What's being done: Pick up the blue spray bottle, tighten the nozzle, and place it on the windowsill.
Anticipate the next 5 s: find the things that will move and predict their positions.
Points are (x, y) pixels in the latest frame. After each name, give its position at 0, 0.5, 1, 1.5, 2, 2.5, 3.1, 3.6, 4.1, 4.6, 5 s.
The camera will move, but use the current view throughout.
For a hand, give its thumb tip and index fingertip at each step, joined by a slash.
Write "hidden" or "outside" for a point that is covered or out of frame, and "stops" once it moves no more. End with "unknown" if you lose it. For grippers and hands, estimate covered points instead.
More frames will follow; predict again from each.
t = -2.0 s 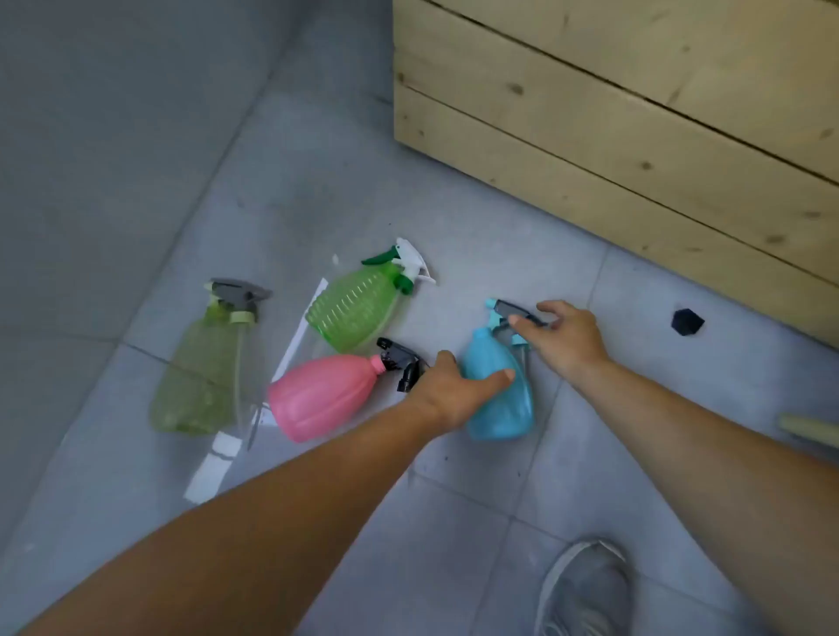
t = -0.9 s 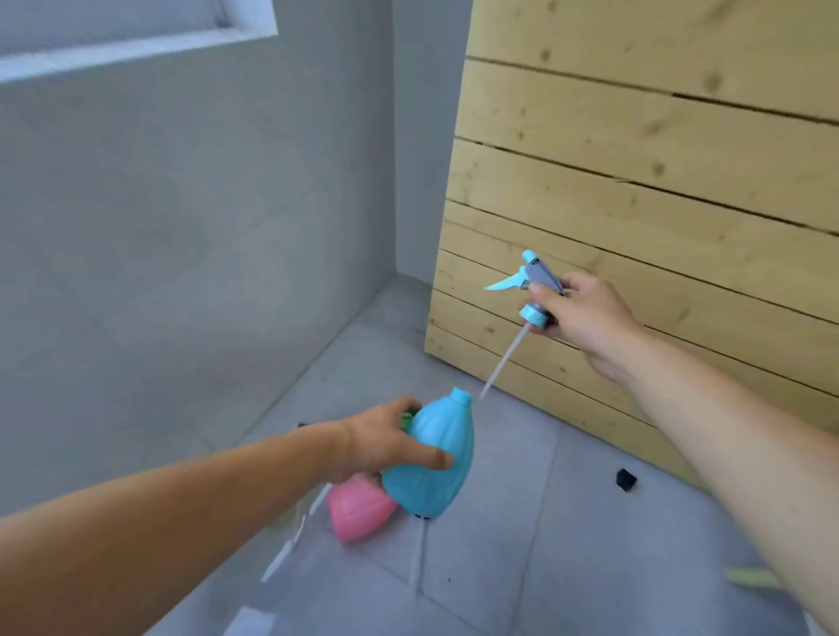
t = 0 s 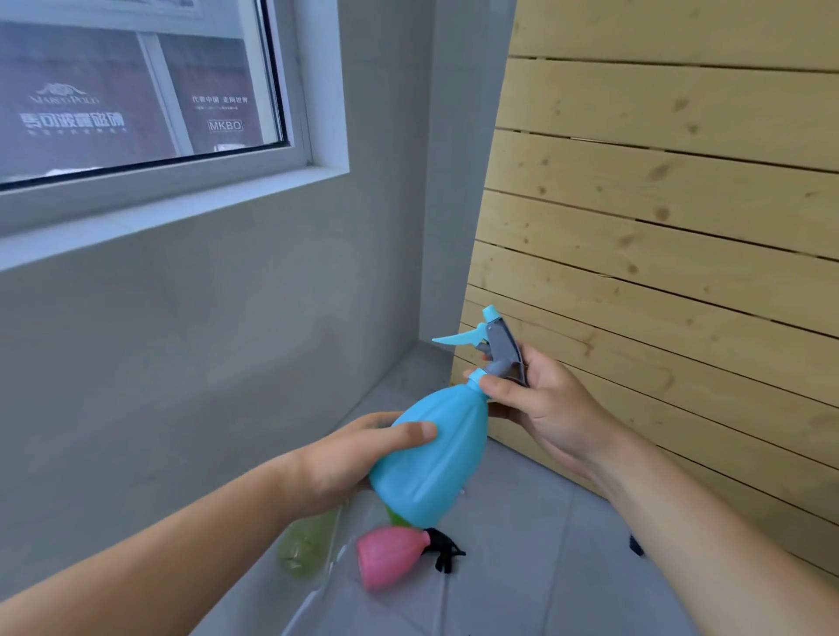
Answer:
blue spray bottle body: (433, 454) (445, 438) (475, 457) (473, 459) (474, 458) (470, 445) (464, 434) (373, 294) (263, 163) (257, 147) (249, 146)
blue and grey spray nozzle: (498, 341) (511, 351) (493, 351) (486, 347) (481, 342) (481, 328) (481, 320) (342, 174) (246, 58) (221, 51) (212, 52)
left hand: (438, 438)/(447, 444) (463, 433)/(445, 411) (468, 458)/(477, 440) (453, 442)/(491, 450) (474, 437)/(493, 448) (486, 433)/(485, 422) (481, 404)/(468, 402) (351, 281)/(361, 272) (260, 155)/(243, 137) (248, 143)/(226, 144) (236, 146)/(221, 146)
right hand: (478, 378)/(475, 355) (482, 369)/(478, 370) (485, 366)/(481, 381) (484, 357)/(473, 374) (489, 356)/(468, 368) (485, 347)/(474, 361) (485, 340)/(467, 347) (384, 290)/(380, 254) (257, 142)/(264, 114) (250, 132)/(260, 116) (239, 141)/(264, 118)

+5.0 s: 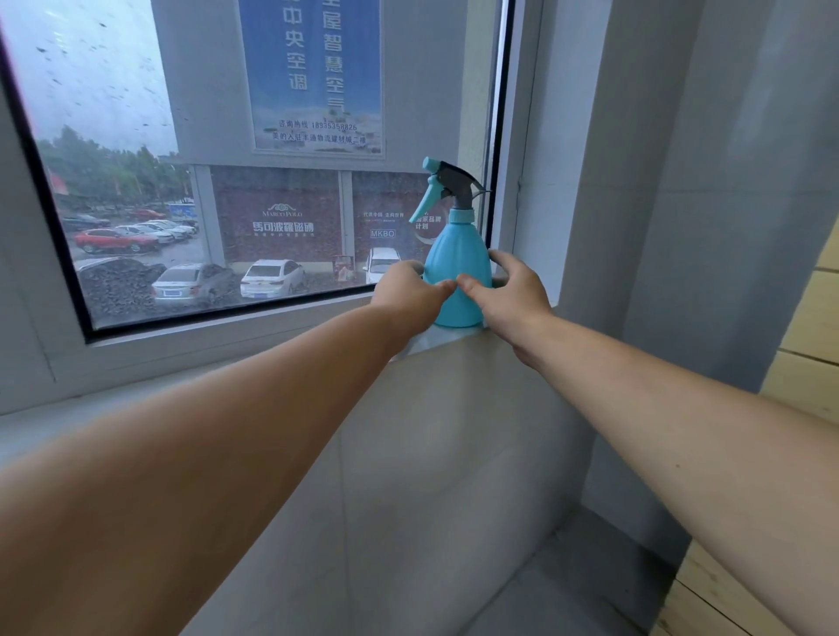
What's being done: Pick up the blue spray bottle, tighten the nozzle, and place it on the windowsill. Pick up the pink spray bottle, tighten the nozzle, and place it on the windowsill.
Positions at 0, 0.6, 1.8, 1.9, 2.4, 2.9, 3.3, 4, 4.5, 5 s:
left hand: (455, 278)/(433, 274) (490, 287)/(452, 283) outside outside outside outside outside unknown
right hand: (460, 273)/(487, 247) (555, 325)/(569, 304) outside outside outside outside outside outside outside outside

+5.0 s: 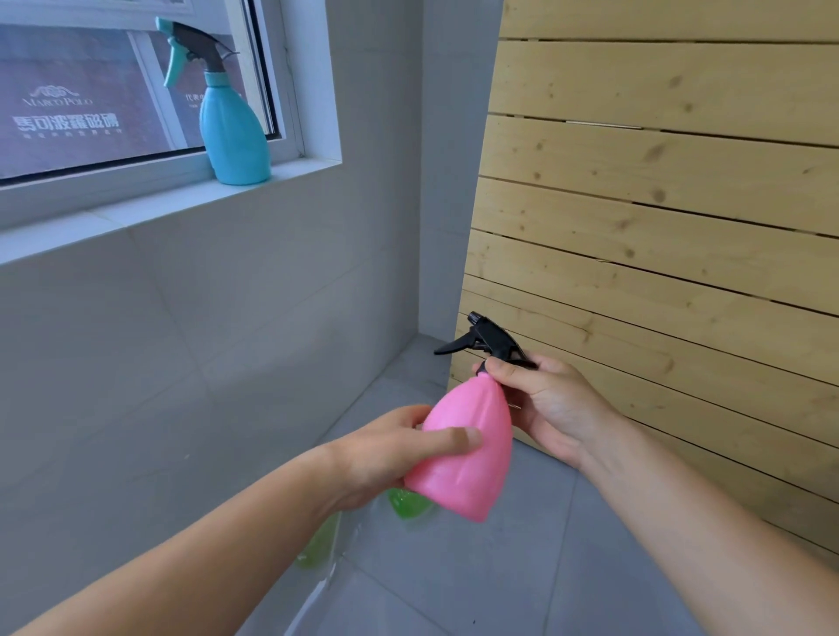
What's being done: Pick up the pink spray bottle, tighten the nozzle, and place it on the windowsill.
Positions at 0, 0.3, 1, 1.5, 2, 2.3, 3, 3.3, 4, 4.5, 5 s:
pink spray bottle body: (465, 446) (463, 444) (467, 455) (464, 457) (467, 459) (461, 458) (456, 457) (460, 456) (453, 433) (298, 278) (138, 133)
black spray nozzle: (490, 338) (491, 336) (482, 346) (480, 348) (476, 351) (473, 346) (475, 345) (471, 331) (449, 309) (249, 135) outside
left hand: (481, 446)/(468, 430) (477, 421)/(468, 423) (484, 433)/(469, 418) (501, 446)/(467, 419) (507, 454)/(468, 417) (486, 434)/(460, 420) (483, 425)/(465, 419) (474, 407)/(476, 421) (449, 410)/(456, 396) (287, 269)/(295, 255) (134, 126)/(113, 121)
right hand: (482, 366)/(478, 357) (481, 364)/(481, 356) (475, 377)/(481, 366) (471, 379)/(475, 369) (471, 380)/(473, 368) (471, 378)/(473, 368) (476, 368)/(469, 368) (477, 354)/(475, 354) (465, 330)/(454, 340) (317, 263)/(313, 240) (150, 102)/(155, 97)

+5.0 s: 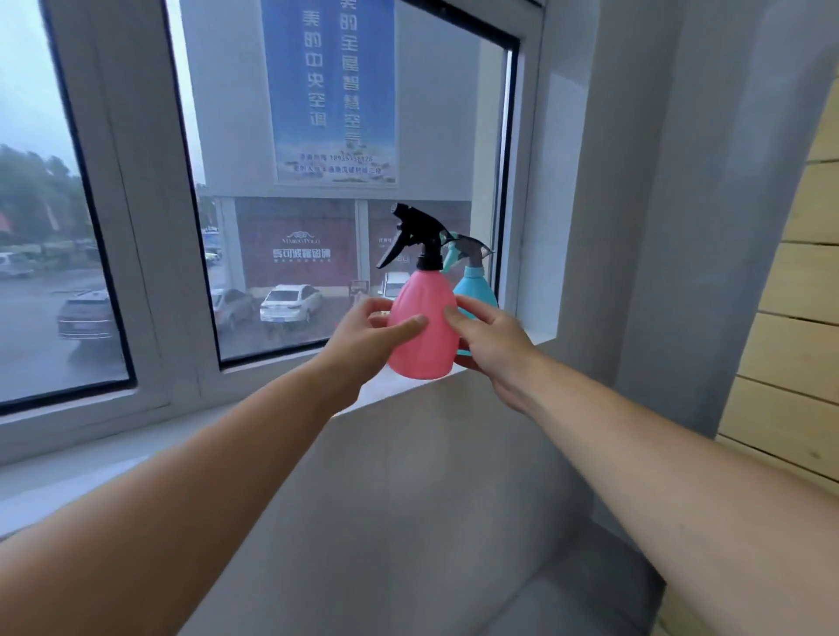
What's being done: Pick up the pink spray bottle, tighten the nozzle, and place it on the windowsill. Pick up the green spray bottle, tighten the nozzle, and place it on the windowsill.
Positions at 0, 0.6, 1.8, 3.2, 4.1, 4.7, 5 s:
black spray nozzle: (419, 229) (410, 251) stops
left hand: (427, 325)/(404, 313) (420, 329)/(397, 314) (553, 573)/(531, 577) outside outside outside outside
right hand: (443, 306)/(441, 296) (427, 314)/(435, 304) (633, 580)/(626, 589) outside outside outside outside

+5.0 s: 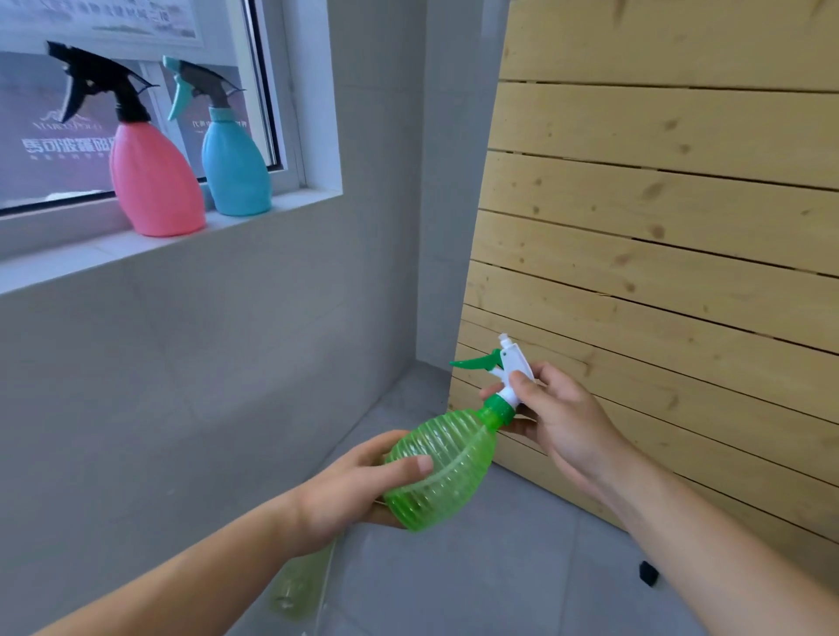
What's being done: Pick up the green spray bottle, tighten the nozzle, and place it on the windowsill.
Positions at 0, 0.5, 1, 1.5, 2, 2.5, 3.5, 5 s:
green ribbed spray bottle body: (439, 467) (430, 465) (430, 461) (433, 459) (436, 453) (436, 459) (276, 317) (38, 200)
white and green spray nozzle: (511, 363) (501, 370) (501, 368) (508, 367) (498, 353) (481, 353) (230, 174) outside
left hand: (432, 468)/(441, 450) (430, 463)/(433, 444) (439, 460)/(435, 439) (440, 460)/(435, 435) (436, 449)/(439, 434) (444, 439)/(451, 436) (255, 309)/(268, 290) (23, 208)/(19, 180)
right hand: (509, 375)/(496, 375) (473, 396)/(472, 379) (473, 397)/(471, 383) (470, 386)/(474, 381) (484, 386)/(478, 372) (474, 383)/(459, 379) (309, 339)/(305, 294) (46, 211)/(54, 166)

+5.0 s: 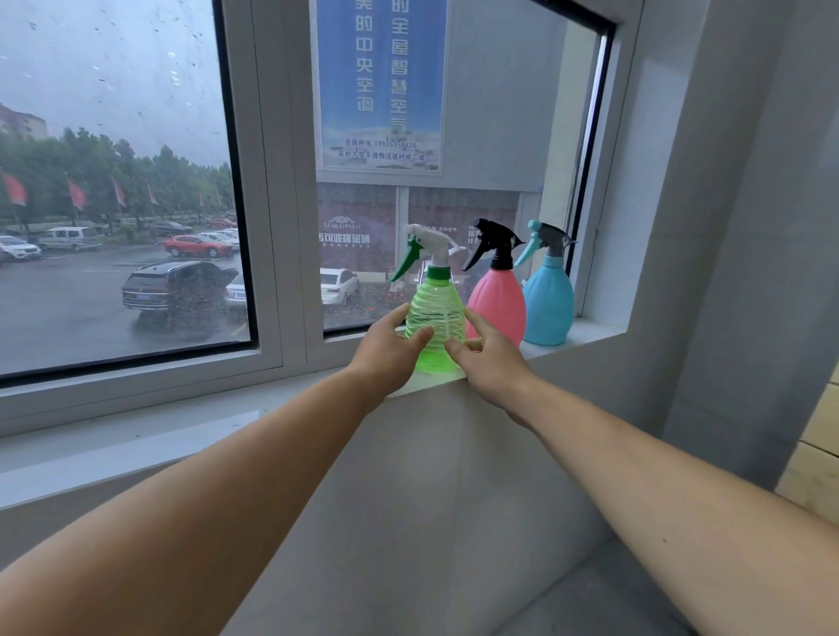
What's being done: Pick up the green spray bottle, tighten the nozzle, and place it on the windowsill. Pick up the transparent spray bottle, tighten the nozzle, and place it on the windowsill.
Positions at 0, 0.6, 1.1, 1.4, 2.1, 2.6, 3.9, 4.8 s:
left hand: (431, 332)/(429, 309) (491, 373)/(471, 364) (547, 623)/(528, 613) outside outside outside outside outside
right hand: (448, 338)/(454, 302) (539, 408)/(536, 397) outside/(606, 633) outside outside outside outside outside

